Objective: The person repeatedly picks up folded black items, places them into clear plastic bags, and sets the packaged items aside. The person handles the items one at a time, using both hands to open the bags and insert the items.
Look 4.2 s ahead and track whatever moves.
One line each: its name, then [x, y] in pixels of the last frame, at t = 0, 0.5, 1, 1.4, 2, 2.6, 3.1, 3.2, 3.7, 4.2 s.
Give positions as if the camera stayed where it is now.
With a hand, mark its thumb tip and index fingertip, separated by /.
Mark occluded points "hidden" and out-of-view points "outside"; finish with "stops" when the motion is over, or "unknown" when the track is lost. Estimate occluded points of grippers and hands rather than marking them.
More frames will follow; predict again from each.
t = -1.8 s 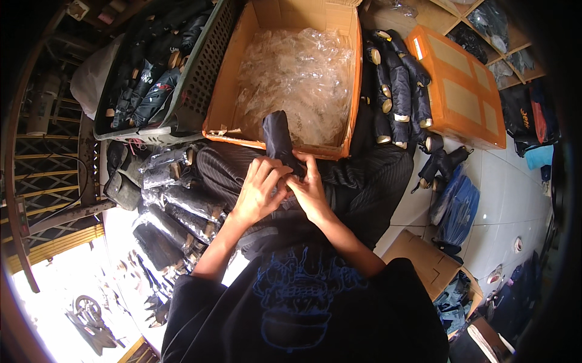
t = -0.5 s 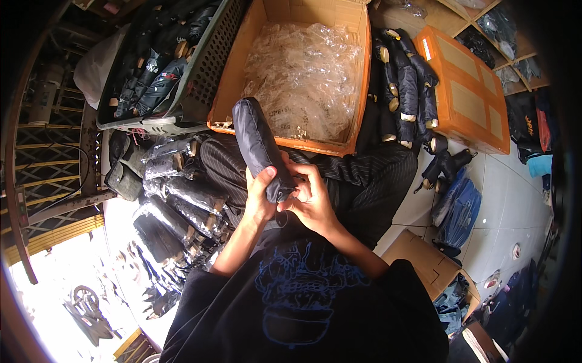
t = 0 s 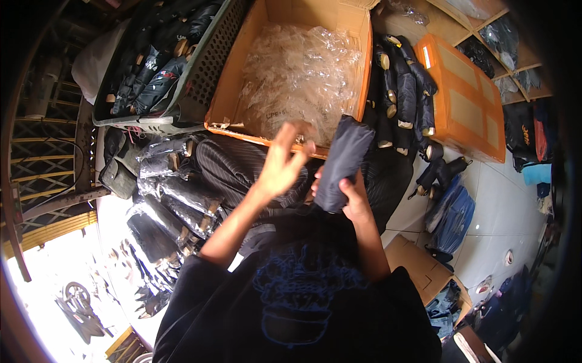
folded black umbrella in sleeve: [343, 163] [363, 175] [359, 162] [339, 172] [344, 178] [336, 183] [355, 186] [352, 182] [332, 181] [333, 180]
clear plastic bag: hidden [302, 105] [302, 154] [288, 171] [285, 202] [282, 211] [282, 205] [285, 202] [288, 169] [291, 177]
left hand: [313, 148]/[311, 134] [296, 101]/[296, 105] [286, 162]/[292, 160] [274, 132]/[281, 130] [306, 169]/[305, 168] [307, 183]/[302, 181] [300, 162]/[297, 159] [302, 158]/[297, 157] [270, 125]/[275, 134] [294, 166]/[270, 150]
right hand: [341, 182]/[334, 154] [370, 189]/[351, 163] [377, 184]/[337, 140] [350, 192]/[326, 178] [359, 198]/[331, 179] [355, 203]/[328, 190] [375, 203]/[343, 194] [372, 198]/[340, 185] [347, 190]/[314, 171] [345, 184]/[318, 177]

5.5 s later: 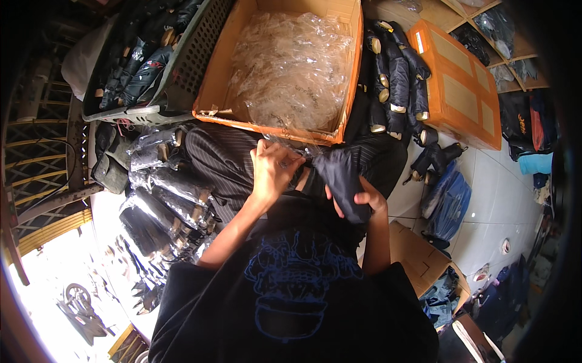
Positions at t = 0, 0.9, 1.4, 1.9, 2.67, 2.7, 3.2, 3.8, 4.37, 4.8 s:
folded black umbrella in sleeve: [344, 184] [327, 189] [329, 192] [330, 187] [332, 195] [331, 194] [330, 189] [314, 190] [292, 170] [293, 164]
clear plastic bag: [289, 141] [290, 132] [293, 135] [268, 122] [292, 131] [292, 131] [288, 118] [268, 120] [237, 105] [261, 115]
left hand: [301, 162]/[296, 160] [296, 158]/[294, 155] [301, 166]/[299, 160] [301, 170]/[300, 162] [303, 168]/[302, 162] [303, 170]/[303, 163] [295, 170]/[299, 162] [286, 142]/[285, 134] [283, 137]/[284, 124] [292, 163]/[288, 144]
right hand: [355, 195]/[325, 170] [334, 197]/[314, 180] [348, 189]/[318, 195] [341, 188]/[315, 173] [347, 196]/[312, 189] [347, 196]/[312, 187] [342, 191]/[318, 158] [331, 193]/[306, 158] [316, 183]/[300, 174] [319, 184]/[303, 169]

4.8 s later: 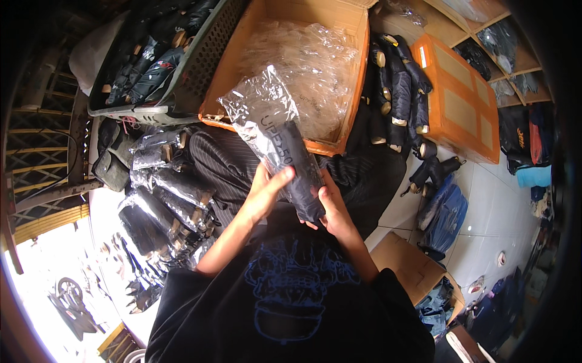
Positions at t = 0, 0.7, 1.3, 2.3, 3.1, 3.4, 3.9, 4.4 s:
folded black umbrella in sleeve: [296, 172] [276, 150] [153, 191] hidden hidden hidden hidden hidden
clear plastic bag: [268, 123] [272, 146] [152, 190] hidden hidden hidden hidden hidden
folded black umbrella in sleeve: hidden hidden hidden [354, 128] [355, 140] [344, 142] [334, 145] [335, 142]
left hand: [296, 171]/[293, 152] [293, 172]/[298, 164] [171, 196]/[163, 198] [253, 174]/[245, 160] [337, 190]/[349, 176] [322, 183]/[328, 176] [314, 180]/[315, 167] [298, 172]/[300, 164]
right hand: [321, 193]/[306, 178] [286, 196]/[293, 189] [280, 185]/[285, 189] [354, 126]/[360, 131] [355, 141]/[355, 135] [341, 148]/[343, 136] [340, 148]/[334, 137] [348, 144]/[342, 132]

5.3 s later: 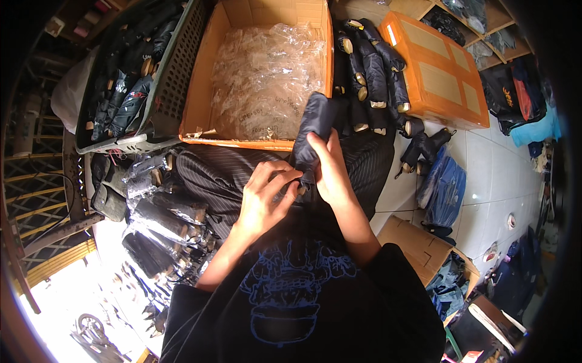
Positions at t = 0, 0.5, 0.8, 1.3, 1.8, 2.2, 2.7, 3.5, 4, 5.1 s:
folded black umbrella in sleeve: [313, 141] [313, 152] [312, 155] [314, 156] [315, 159] [313, 157] [310, 159] [315, 155] [311, 161] [322, 146]
left hand: [293, 185]/[296, 174] [292, 186]/[295, 183] [297, 193]/[297, 189] [299, 193]/[299, 188] [298, 193]/[298, 182] [287, 200]/[297, 189] [294, 199]/[295, 193] [295, 199]/[294, 194] [287, 192]/[286, 187] [296, 184]/[301, 177]
right hand: [311, 135]/[316, 123] [302, 140]/[309, 131] [301, 145]/[307, 136] [311, 145]/[304, 141] [322, 152]/[301, 148] [314, 148]/[304, 144] [304, 149]/[300, 140] [314, 194]/[311, 134] [312, 190]/[308, 138] [322, 179]/[324, 124]

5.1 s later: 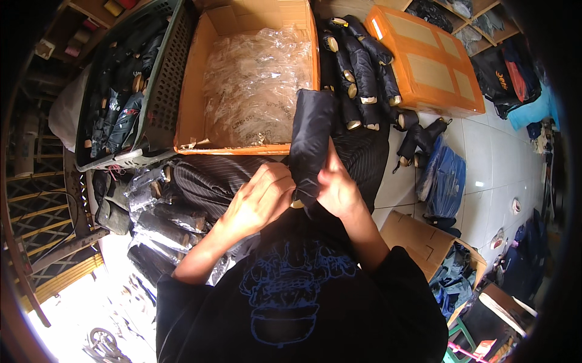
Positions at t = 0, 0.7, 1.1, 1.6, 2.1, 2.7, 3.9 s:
folded black umbrella in sleeve: [310, 147] [294, 139] [309, 150] [317, 155] [328, 149] [299, 148] [333, 163]
clear plastic bag: hidden hidden hidden hidden [259, 87] [261, 132] [272, 167]
left hand: [287, 187]/[290, 180] [302, 178]/[275, 138] [314, 190]/[305, 169] [257, 132]/[251, 125] [255, 101]/[256, 99] [253, 130]/[262, 125] [252, 176]/[250, 173]
right hand: [311, 181]/[312, 125] [296, 145]/[305, 126] [324, 131]/[319, 120] [337, 131]/[307, 141] [335, 136]/[315, 122] [295, 149]/[286, 136] [338, 165]/[310, 147]

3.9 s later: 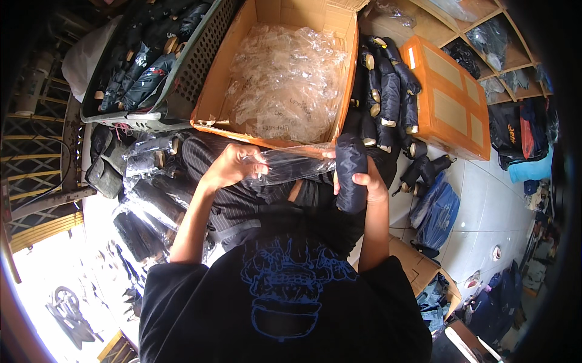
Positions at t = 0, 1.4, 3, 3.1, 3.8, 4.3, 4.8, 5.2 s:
folded black umbrella in sleeve: [351, 174] [331, 174] [291, 194] [310, 188] [330, 182] [333, 179] [330, 201] [327, 197]
clear plastic bag: [291, 164] [290, 182] [273, 156] [271, 139] [293, 157] [296, 154] [294, 135] [291, 131]
left hand: [267, 168]/[266, 165] [282, 153]/[274, 149] [272, 137]/[285, 132] [263, 137]/[283, 129] [290, 184]/[291, 160] [291, 183]/[293, 172] [294, 167]/[294, 163] [292, 166]/[289, 163]
right hand: [357, 178]/[331, 154] [332, 185]/[311, 159] [302, 215]/[298, 178] [312, 214]/[307, 176] [327, 179]/[314, 158] [331, 174]/[317, 154] [338, 198]/[309, 173] [331, 201]/[307, 186]

